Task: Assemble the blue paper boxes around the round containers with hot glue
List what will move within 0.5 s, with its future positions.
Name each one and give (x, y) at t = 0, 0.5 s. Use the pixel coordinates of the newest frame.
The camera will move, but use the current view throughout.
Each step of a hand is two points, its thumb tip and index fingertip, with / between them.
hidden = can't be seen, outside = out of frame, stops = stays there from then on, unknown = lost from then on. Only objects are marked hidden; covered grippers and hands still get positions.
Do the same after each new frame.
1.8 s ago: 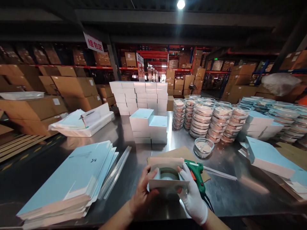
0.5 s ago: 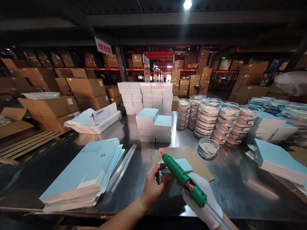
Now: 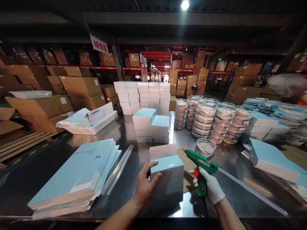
green hot glue gun: (191, 174) (198, 170)

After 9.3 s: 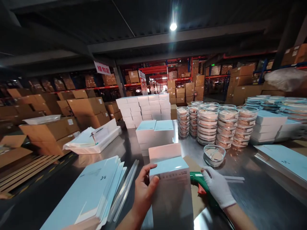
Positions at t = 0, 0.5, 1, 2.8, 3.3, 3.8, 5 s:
green hot glue gun: (201, 182) (203, 177) (203, 177) (203, 177) (195, 182) (186, 187) (199, 173)
light blue paper box: (171, 188) (175, 191) (177, 193) (168, 194) (166, 187) (174, 187) (170, 193)
left hand: (157, 175)/(155, 167) (164, 187)/(162, 172) (165, 201)/(176, 178) (161, 199)/(156, 184) (155, 178)/(152, 172) (172, 185)/(163, 174) unknown
right hand: (200, 169)/(199, 171) (186, 189)/(184, 173) (188, 189)/(180, 157) (179, 171)/(182, 160) unknown

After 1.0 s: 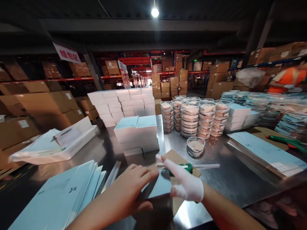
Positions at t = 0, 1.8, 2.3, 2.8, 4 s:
green hot glue gun: (185, 169) (185, 169) (176, 176) (167, 183) (181, 166)
light blue paper box: (158, 192) (151, 192) (149, 185) (157, 184) (153, 190)
left hand: (146, 202)/(157, 176) (144, 198)/(139, 183) (136, 179)/(133, 172) (154, 182)/(145, 173) unknown
right hand: (169, 185)/(161, 153) (162, 167)/(165, 155) unknown

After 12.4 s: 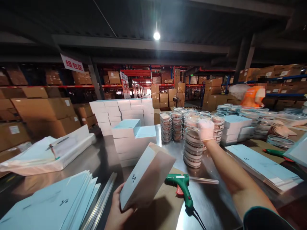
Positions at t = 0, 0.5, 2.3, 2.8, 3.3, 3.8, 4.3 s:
green hot glue gun: (181, 184) hidden hidden (189, 174) (184, 182) stops
light blue paper box: (146, 178) (156, 196) (156, 196) (154, 198) (157, 202) (154, 207) (155, 209)
round clear lidded container: (197, 123) (176, 185) hidden hidden hidden hidden hidden
left hand: (134, 201)/(125, 185) (151, 218)/(142, 195) (151, 196)/(146, 183) (146, 194)/(141, 183) (145, 196)/(144, 185) (144, 205)/(144, 194) (148, 222)/(156, 196)
right hand: (198, 124)/(197, 125) (174, 169)/(177, 172) unknown

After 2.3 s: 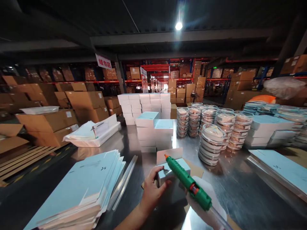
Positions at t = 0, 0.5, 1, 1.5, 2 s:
green hot glue gun: hidden (204, 170) (199, 177) stops
light blue paper box: (173, 181) (171, 183) (173, 187) (171, 190) (171, 191)
left hand: (169, 180)/(164, 169) (164, 177)/(159, 168) (163, 179)/(161, 170) (162, 185)/(162, 177) (166, 199)/(172, 181)

